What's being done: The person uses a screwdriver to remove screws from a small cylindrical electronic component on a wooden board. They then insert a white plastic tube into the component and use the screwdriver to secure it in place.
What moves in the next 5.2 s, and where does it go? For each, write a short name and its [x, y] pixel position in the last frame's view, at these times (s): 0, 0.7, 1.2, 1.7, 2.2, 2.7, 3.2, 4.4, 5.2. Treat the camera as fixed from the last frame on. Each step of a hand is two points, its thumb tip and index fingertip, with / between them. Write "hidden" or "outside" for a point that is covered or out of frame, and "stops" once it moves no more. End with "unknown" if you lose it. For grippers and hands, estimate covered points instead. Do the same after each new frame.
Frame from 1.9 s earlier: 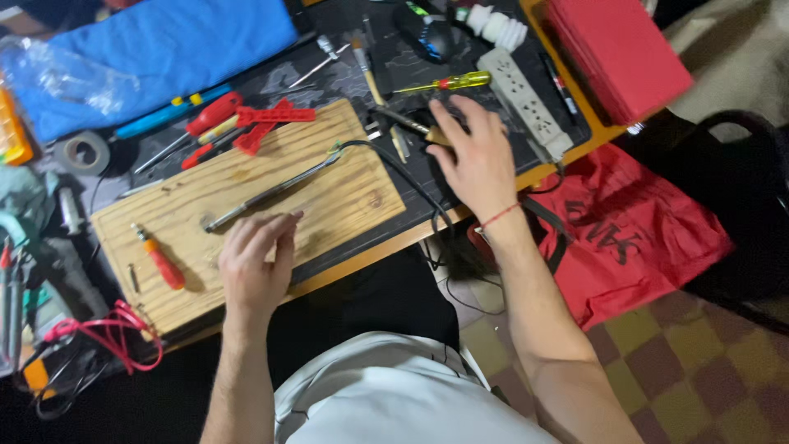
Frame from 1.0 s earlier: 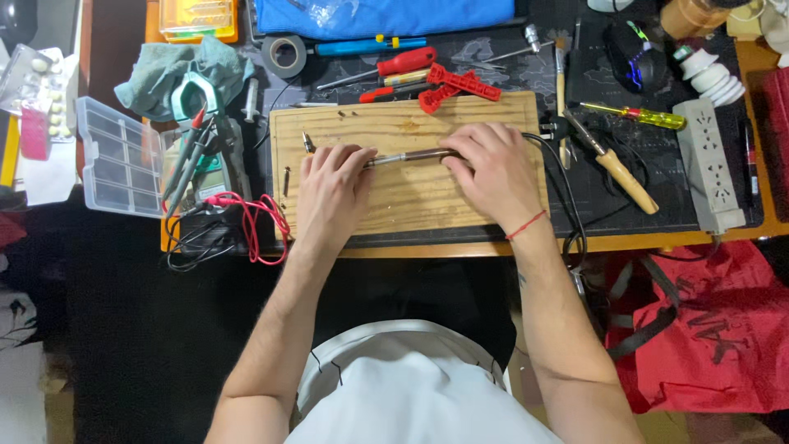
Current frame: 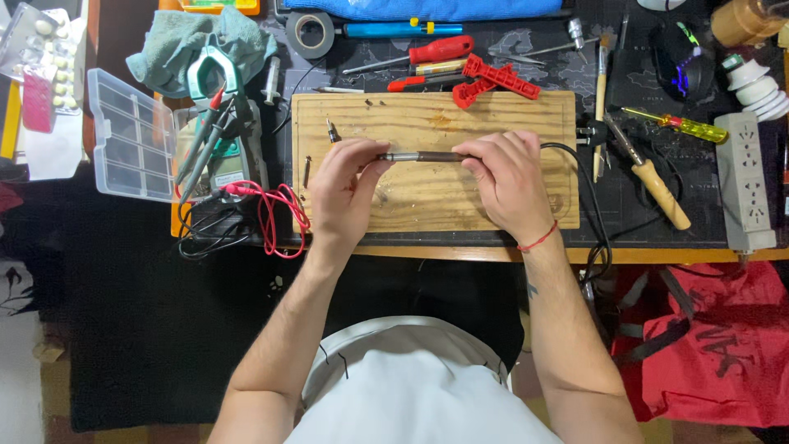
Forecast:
metal soldering iron element with black cord: [444, 157] [450, 168] [451, 168] [450, 169] [451, 172] [452, 169] [452, 171] [450, 178] [441, 172]
left hand: [384, 159]/[384, 144] [420, 175]/[412, 163] [420, 181]/[411, 161] [410, 174]/[408, 166] [410, 177]/[410, 175] [412, 179]/[413, 173] [415, 182]/[414, 176] [417, 185]/[414, 188] [389, 180]/[384, 162]
right hand: [461, 162]/[456, 150] [453, 172]/[450, 160] [457, 171]/[453, 158] [454, 172]/[451, 160] [452, 175]/[449, 163] [455, 173]/[452, 161] [453, 176]/[451, 163] [455, 174]/[448, 170] [440, 173]/[434, 167]

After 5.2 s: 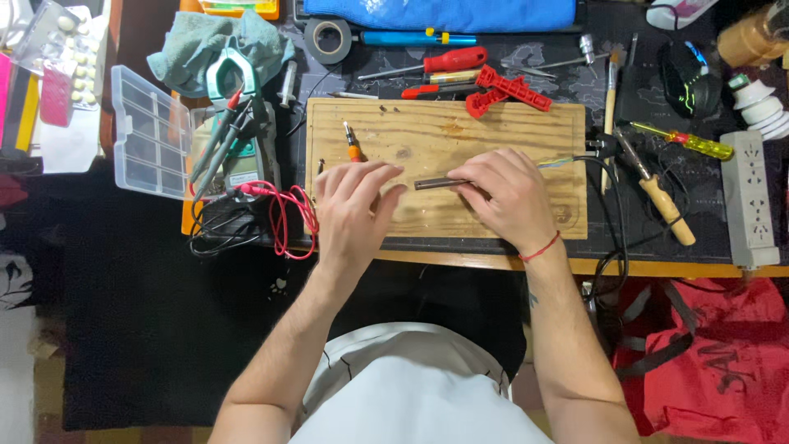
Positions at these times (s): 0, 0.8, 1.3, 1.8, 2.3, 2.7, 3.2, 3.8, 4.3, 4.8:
metal soldering iron element with black cord: [454, 180] [449, 178] [450, 179] [449, 173] [442, 170] [440, 164] [440, 164] [440, 164] [432, 165] [434, 168]
small orange and red screwdriver: [354, 149] [364, 149] [444, 171] [478, 163] [464, 147] [481, 143] [490, 146] [479, 149] [480, 158] [484, 160]
left hand: [404, 186]/[400, 168] [369, 184]/[383, 173] [414, 183]/[418, 166] [405, 179]/[405, 168] [403, 180]/[400, 169] [396, 139]/[395, 124] [392, 122]/[395, 119] [400, 163]/[400, 153] [401, 163]/[404, 153] [403, 169]/[407, 168]
right hand: [453, 181]/[448, 174] [442, 183]/[443, 171] [442, 174]/[438, 158] [470, 169]/[483, 149] [472, 148]/[474, 133] [485, 146]/[489, 133] [492, 150]/[493, 139] [482, 147]/[482, 138] [480, 152]/[477, 150] [484, 153]/[483, 157]

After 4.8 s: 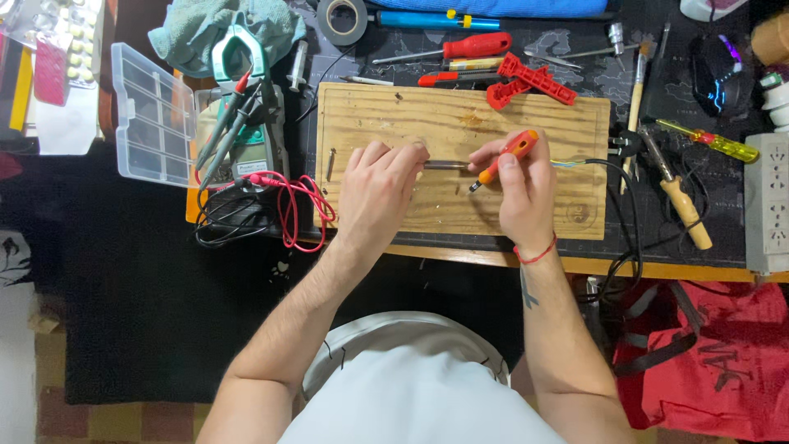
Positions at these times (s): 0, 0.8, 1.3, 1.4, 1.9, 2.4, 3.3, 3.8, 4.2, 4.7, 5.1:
small orange and red screwdriver: [507, 158] [482, 143] [456, 136] [457, 134] [432, 136] stops
tiny dark screw: [413, 99] [413, 99] [413, 99] [413, 99] [431, 175] [435, 167] hidden hidden hidden hidden [424, 166]
left hand: [420, 163]/[424, 162] [418, 169]/[421, 159] [420, 166]/[417, 154] [421, 168]/[418, 156] [418, 168]/[417, 160] [416, 173]/[417, 162] [412, 178]/[407, 169] [414, 175]/[412, 166] stops
right hand: [508, 150]/[505, 153] [485, 147]/[498, 135] [461, 142]/[472, 131] [463, 140]/[473, 127] [434, 176]/[437, 177] [443, 161]/[442, 162] [425, 171]/[432, 171] [424, 169]/[436, 175] [424, 168]/[434, 169] [426, 161]/[437, 167] [428, 169]/[427, 161]

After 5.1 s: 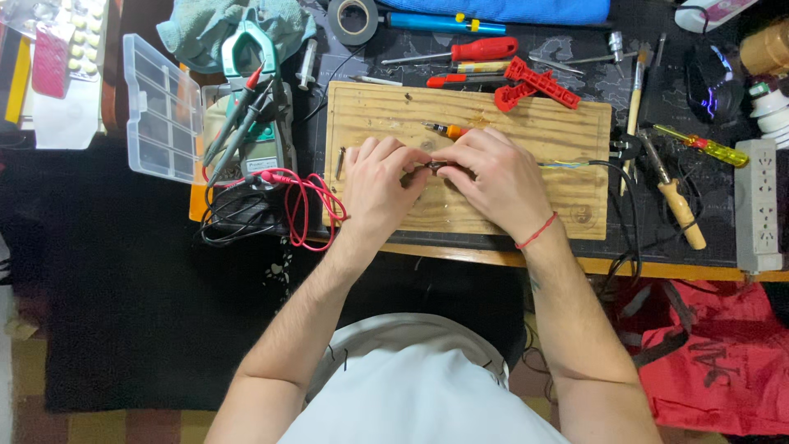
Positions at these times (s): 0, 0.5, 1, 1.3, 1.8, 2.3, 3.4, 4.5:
small orange and red screwdriver: [459, 131] [459, 131] [459, 131] [459, 131] [459, 131] [459, 131] [483, 137] [469, 136]
right hand: [439, 168]/[438, 160] [439, 161]/[440, 163] [439, 162]/[444, 168] [440, 162]/[446, 168] [437, 168]/[447, 168] [456, 156]/[454, 151] [464, 151]/[503, 117] [452, 152]/[467, 113]

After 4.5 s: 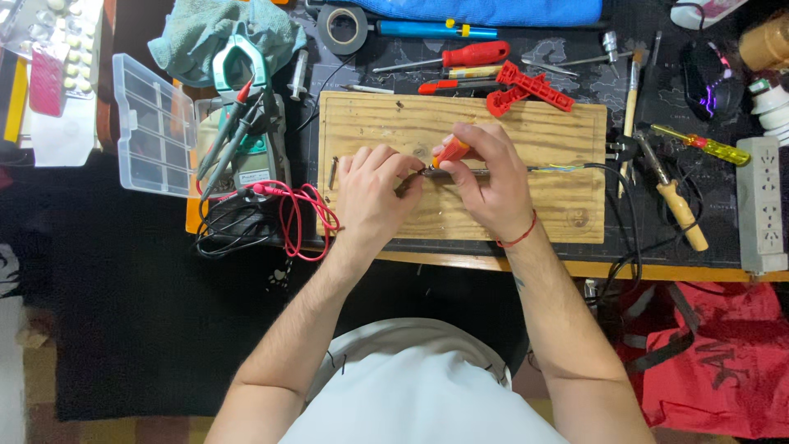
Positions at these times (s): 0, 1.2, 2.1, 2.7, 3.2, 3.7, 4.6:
small orange and red screwdriver: [452, 149] [439, 157] [435, 163] [437, 163] [429, 169] [439, 165] [434, 164]
right hand: [442, 161]/[455, 122] [428, 167]/[436, 150] [430, 171]/[433, 153] [433, 170]/[442, 160] [424, 173]/[425, 167] [430, 173]/[441, 161] [428, 171]/[437, 162]

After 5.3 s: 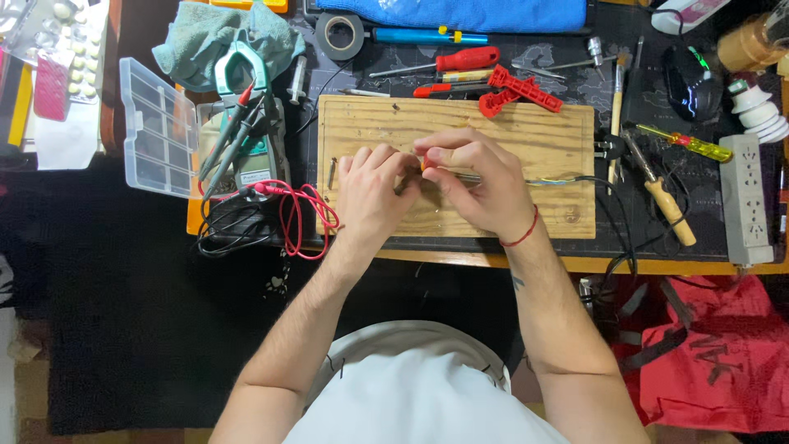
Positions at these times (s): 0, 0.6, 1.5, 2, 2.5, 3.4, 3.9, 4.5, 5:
metal soldering iron element with black cord: [454, 174] [455, 177] [447, 171] [449, 170] [479, 176] [479, 181] [442, 182] [437, 177] [428, 174]
small orange and red screwdriver: [427, 162] [426, 164] [445, 130] [445, 141] stops
left hand: [416, 181]/[415, 169] [419, 185]/[415, 172] [411, 174]/[410, 162] [411, 174]/[414, 156] [462, 183]/[479, 169] [471, 185]/[488, 176] [436, 188]/[451, 176] [430, 184]/[440, 169] [408, 186]/[421, 165]
right hand: [418, 170]/[425, 157] [421, 171]/[427, 161] [466, 140]/[465, 130] [555, 191]/[555, 175] [616, 213]/[631, 178] [599, 223]/[613, 197] [551, 160]/[544, 152] [475, 171]/[475, 167] [472, 153]/[470, 143]

